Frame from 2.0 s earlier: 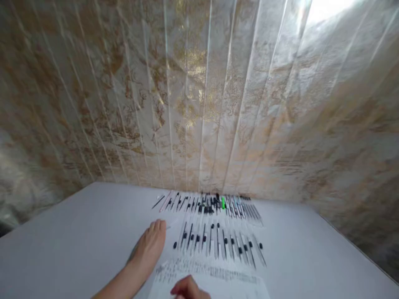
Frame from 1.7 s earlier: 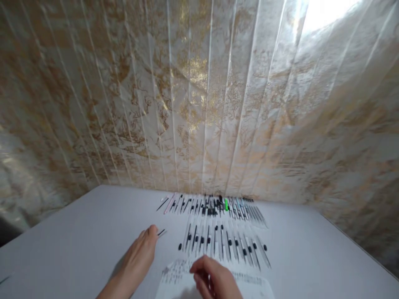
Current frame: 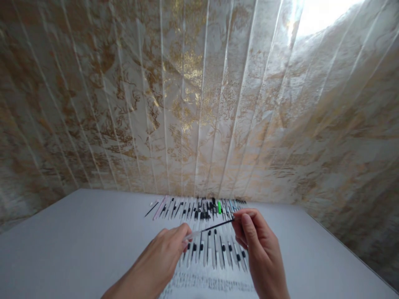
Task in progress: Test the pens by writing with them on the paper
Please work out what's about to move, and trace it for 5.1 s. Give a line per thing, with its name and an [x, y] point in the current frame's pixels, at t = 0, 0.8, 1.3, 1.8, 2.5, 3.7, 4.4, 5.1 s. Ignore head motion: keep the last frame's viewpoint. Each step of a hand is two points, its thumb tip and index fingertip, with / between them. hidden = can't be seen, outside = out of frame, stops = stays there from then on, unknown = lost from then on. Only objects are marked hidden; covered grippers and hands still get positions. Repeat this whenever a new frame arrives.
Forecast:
clear pen barrel: [190, 238] [192, 234] [193, 237] [192, 241] [192, 245] [197, 248] [197, 248] [195, 244]
black pen end plug: hidden [219, 225] [208, 227] [206, 236] [206, 241] [209, 245] [208, 244] [205, 240]
left hand: [185, 238]/[187, 250] [194, 238]/[195, 250] [192, 240]/[196, 249] [193, 241]/[198, 251] [196, 247]/[203, 257] [199, 249]/[203, 262] [198, 248]/[202, 261] [195, 245]/[199, 257]
right hand: [244, 216]/[236, 221] [221, 218]/[215, 219] [209, 228]/[204, 222] [206, 238]/[204, 236] [207, 235]/[214, 255] [208, 234]/[218, 259] [206, 232]/[217, 255] [206, 233]/[216, 253]

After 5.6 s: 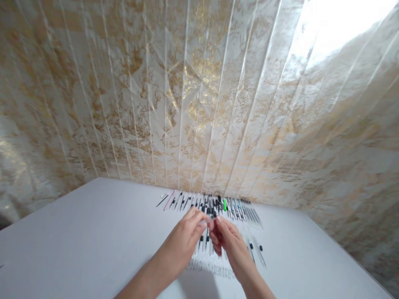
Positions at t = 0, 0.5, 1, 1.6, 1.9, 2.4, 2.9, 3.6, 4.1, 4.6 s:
clear pen barrel: [210, 222] [212, 280] [203, 282] [203, 284] [203, 283] [203, 284] [202, 286] [203, 284] [202, 286] [211, 283]
black pen end plug: [224, 255] [233, 288] [222, 287] [220, 291] [221, 289] [220, 290] [220, 293] [220, 293] [219, 294] [232, 293]
clear pen cap: hidden [172, 230] [172, 262] stops
left hand: [206, 220]/[210, 231] [181, 229]/[184, 226] [173, 260]/[172, 265] [172, 260]/[171, 264] [172, 260]/[172, 264] [172, 260]/[172, 264] [172, 259]/[172, 264] [172, 259]/[171, 264] [172, 259]/[171, 264] [172, 260]/[172, 261]
right hand: [215, 216]/[211, 232] [193, 274]/[190, 276] [187, 277]/[191, 282] [185, 280]/[189, 287] [185, 279]/[189, 287] [184, 279]/[188, 287] [184, 282]/[190, 289] [185, 278]/[189, 287] [185, 280]/[190, 288] [190, 274]/[195, 284]

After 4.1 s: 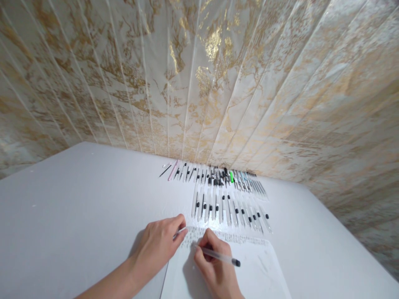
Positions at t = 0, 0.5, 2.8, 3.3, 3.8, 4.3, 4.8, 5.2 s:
clear pen barrel: [218, 256] [229, 255] [277, 191] stops
black pen end plug: [236, 262] [249, 262] hidden hidden hidden hidden hidden hidden
clear pen barrel: [194, 204] [194, 204] [194, 204] [194, 204] hidden hidden [189, 193] [185, 196]
black ink refill: [196, 204] [196, 204] [196, 204] [196, 204] hidden hidden [189, 194] [190, 196]
black pen end plug: [198, 205] [198, 205] [198, 205] [198, 205] [196, 209] [193, 212] hidden hidden
right hand: [199, 249]/[205, 256] [203, 244]/[209, 252] [265, 188]/[265, 187] [263, 190]/[264, 188] [284, 200]/[276, 194] [286, 201]/[279, 195] stops

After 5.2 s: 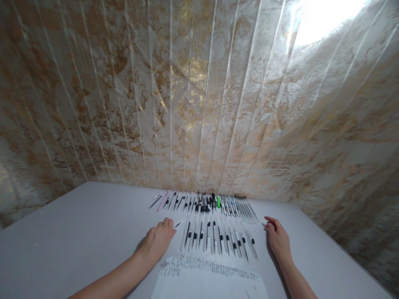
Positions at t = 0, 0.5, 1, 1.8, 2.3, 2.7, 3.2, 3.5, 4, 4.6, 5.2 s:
clear pen barrel: [172, 226] [166, 235] [185, 250] [197, 258] [175, 236] [164, 237] [177, 241] [186, 252] [187, 258] [188, 261] [188, 256]
black ink refill: [176, 226] [167, 234] [191, 256] [223, 236] hidden hidden hidden hidden hidden hidden hidden
black pen end plug: hidden hidden hidden hidden hidden hidden [192, 253] [205, 243] [201, 253] stops
left hand: [170, 229]/[169, 229] [154, 236]/[158, 239] [186, 259]/[183, 267] [195, 272]/[192, 282] [183, 241]/[183, 257] [170, 237]/[175, 240] [182, 245]/[181, 258] [183, 258]/[181, 269] [181, 262]/[182, 271] [181, 265]/[182, 272] [181, 261]/[181, 269]
right hand: [269, 224]/[265, 219] [248, 225]/[246, 217] [199, 236]/[197, 248] [240, 220]/[234, 232] [196, 251]/[196, 246] [167, 278]/[157, 271] [192, 259]/[193, 258] [205, 248]/[201, 247] [202, 259]/[197, 259] [197, 244]/[207, 274] [198, 246]/[203, 261]

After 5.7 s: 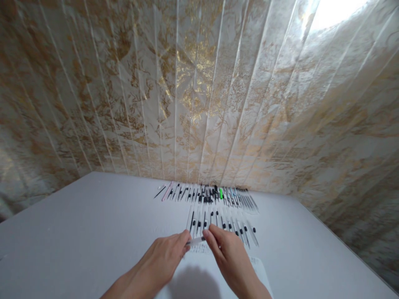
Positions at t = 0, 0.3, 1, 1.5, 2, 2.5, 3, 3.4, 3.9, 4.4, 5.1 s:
clear pen barrel: [194, 242] [195, 245] [195, 243] [193, 241] [207, 237] [203, 236] [206, 267] [205, 271] [203, 270] [203, 269] [208, 254]
black pen end plug: [204, 238] [206, 242] [205, 241] [204, 238] [229, 229] [226, 239] [230, 283] [226, 284] [223, 283] [222, 278] [231, 267]
clear pen cap: hidden hidden hidden hidden hidden [175, 249] [175, 250] [177, 250] [176, 249] [177, 250] [183, 247]
left hand: [187, 246]/[187, 252] [188, 248]/[188, 254] [185, 247]/[188, 252] [183, 244]/[187, 249] [192, 251]/[192, 258] [178, 251]/[176, 256] [177, 251]/[176, 257] [176, 251]/[177, 254] [176, 250]/[177, 254] [176, 249]/[177, 255] [185, 248]/[183, 253]
right hand: [206, 230]/[213, 247] [206, 229]/[214, 252] [205, 231]/[213, 250] [204, 228]/[212, 250] [210, 227]/[214, 236] [212, 232]/[209, 238] [190, 261]/[192, 259] [185, 270]/[188, 278] [185, 271]/[186, 280] [185, 267]/[189, 278] [196, 251]/[195, 258]

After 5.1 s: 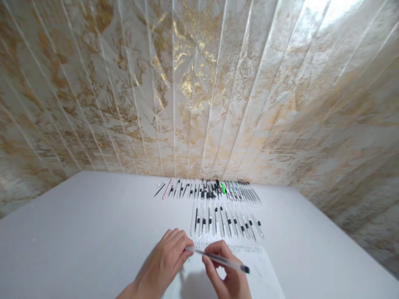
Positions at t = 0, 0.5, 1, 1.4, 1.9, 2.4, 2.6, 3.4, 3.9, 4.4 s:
clear pen barrel: [222, 260] [237, 268] [265, 188] [260, 195] hidden hidden hidden [265, 193] stops
black pen end plug: [245, 269] [259, 264] [260, 179] hidden hidden hidden hidden hidden hidden hidden
clear pen cap: [190, 248] [204, 273] hidden hidden hidden hidden hidden hidden hidden hidden
clear pen barrel: [193, 220] [193, 220] [193, 220] hidden hidden hidden [190, 210] [164, 201] [186, 218] [207, 205]
black ink refill: [196, 220] [196, 220] [196, 220] [196, 220] [196, 214] [190, 214] [188, 214] [191, 210] [208, 211] hidden
left hand: [192, 250]/[191, 255] [208, 278]/[206, 280] [191, 220]/[194, 215] [194, 216]/[193, 210] [186, 217]/[198, 206] [183, 217]/[191, 213] [176, 220]/[186, 215] [162, 213]/[165, 204] [182, 224]/[187, 215] [210, 206]/[208, 200]
right hand: [206, 254]/[205, 262] [212, 268]/[211, 275] [262, 192]/[263, 194] [260, 193]/[259, 193] [258, 190]/[255, 186] [258, 192]/[255, 187] [252, 194]/[248, 189] [205, 208]/[200, 212] [223, 205]/[221, 210] [220, 198]/[215, 196]

